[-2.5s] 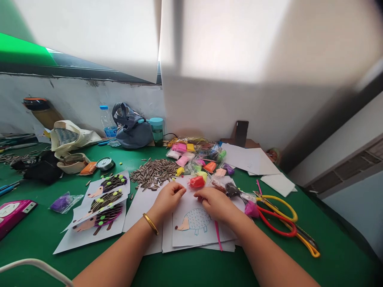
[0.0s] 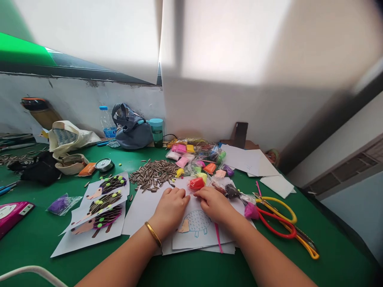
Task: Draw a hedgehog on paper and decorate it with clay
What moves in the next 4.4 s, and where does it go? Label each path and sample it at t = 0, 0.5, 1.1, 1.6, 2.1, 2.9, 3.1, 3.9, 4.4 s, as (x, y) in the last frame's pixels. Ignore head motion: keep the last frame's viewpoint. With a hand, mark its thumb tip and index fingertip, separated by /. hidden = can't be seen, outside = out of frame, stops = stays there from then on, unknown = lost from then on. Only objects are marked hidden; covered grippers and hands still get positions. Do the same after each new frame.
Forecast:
paper with hedgehog drawing: (195, 224) (195, 224) (195, 224) (195, 224) (195, 224) (194, 222) (184, 219) stops
left hand: (185, 203)/(190, 202) (183, 202)/(190, 197) (179, 198)/(186, 199) (179, 198)/(186, 197) (177, 196)/(184, 194) (181, 204)/(182, 197) (182, 213)/(182, 200) stops
right hand: (203, 200)/(193, 196) (203, 199)/(192, 185) (198, 204)/(188, 200) (202, 200)/(191, 194) (212, 211)/(217, 208) (204, 204)/(197, 200) (201, 202)/(191, 197) (195, 197)/(191, 195) (190, 197)/(191, 199)

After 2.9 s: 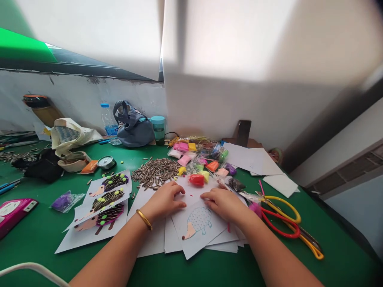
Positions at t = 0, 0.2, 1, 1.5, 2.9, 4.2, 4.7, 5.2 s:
paper with hedgehog drawing: (198, 221) (193, 209) stops
left hand: (184, 202)/(184, 195) (184, 211)/(184, 198) (184, 212)/(184, 198) (185, 212)/(184, 198) (187, 202)/(188, 197) stops
right hand: (207, 202)/(199, 198) (203, 201)/(193, 195) (197, 195)/(193, 193) (192, 195)/(193, 197) (186, 216)/(186, 218) (196, 223)/(187, 220) stops

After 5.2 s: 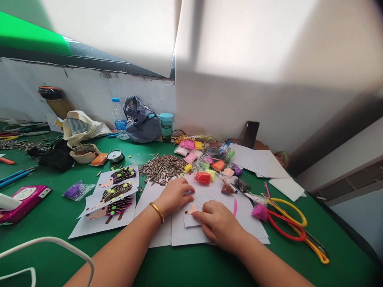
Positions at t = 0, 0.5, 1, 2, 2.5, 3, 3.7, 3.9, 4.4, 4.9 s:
pink sculpting tool: (235, 208) (235, 208) (235, 208) (235, 212) (239, 211) (213, 217) (208, 216) stops
right hand: (203, 220)/(193, 215) (202, 219)/(192, 213) (202, 221)/(192, 216) (233, 210)/(231, 203) (242, 214)/(231, 203) (206, 213)/(203, 217) (204, 214)/(202, 218) stops

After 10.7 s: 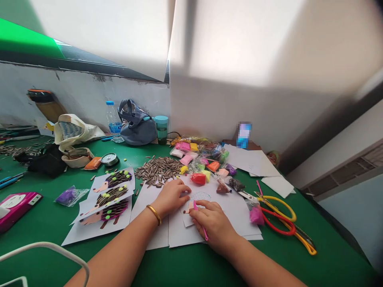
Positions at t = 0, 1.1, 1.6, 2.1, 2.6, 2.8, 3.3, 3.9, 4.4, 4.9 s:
pink sculpting tool: (201, 221) (205, 217) (204, 217) (206, 216) (208, 218) (209, 217) (205, 221) stops
right hand: (196, 218)/(189, 215) (199, 215)/(191, 213) (197, 215)/(189, 214) (204, 215)/(197, 214) (207, 220)/(200, 220) (207, 219)/(200, 219) (203, 221)/(196, 222) stops

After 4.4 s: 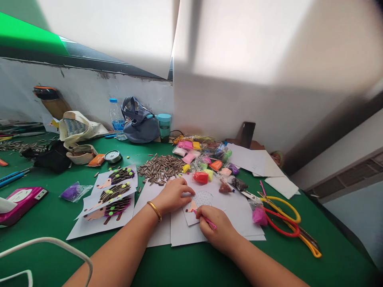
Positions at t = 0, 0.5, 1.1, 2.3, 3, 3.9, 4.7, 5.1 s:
pink sculpting tool: (207, 220) (207, 219) (207, 220) (206, 219) (209, 216) (225, 208) hidden hidden
bag of red clay: (201, 178) (201, 178) (201, 178) (201, 178) (201, 178) (201, 178) (201, 176) (201, 186)
left hand: (190, 199)/(194, 195) (190, 199)/(195, 195) (190, 199)/(195, 195) (190, 199)/(194, 195) (190, 199)/(195, 195) (191, 195)/(194, 194) (187, 181)/(189, 182) (193, 183)/(195, 181)
right hand: (204, 219)/(198, 221) (204, 219)/(198, 221) (203, 219)/(198, 221) (202, 221)/(196, 223) (206, 216)/(199, 218) (234, 202)/(220, 197) (204, 181)/(202, 173) (205, 191)/(202, 180)

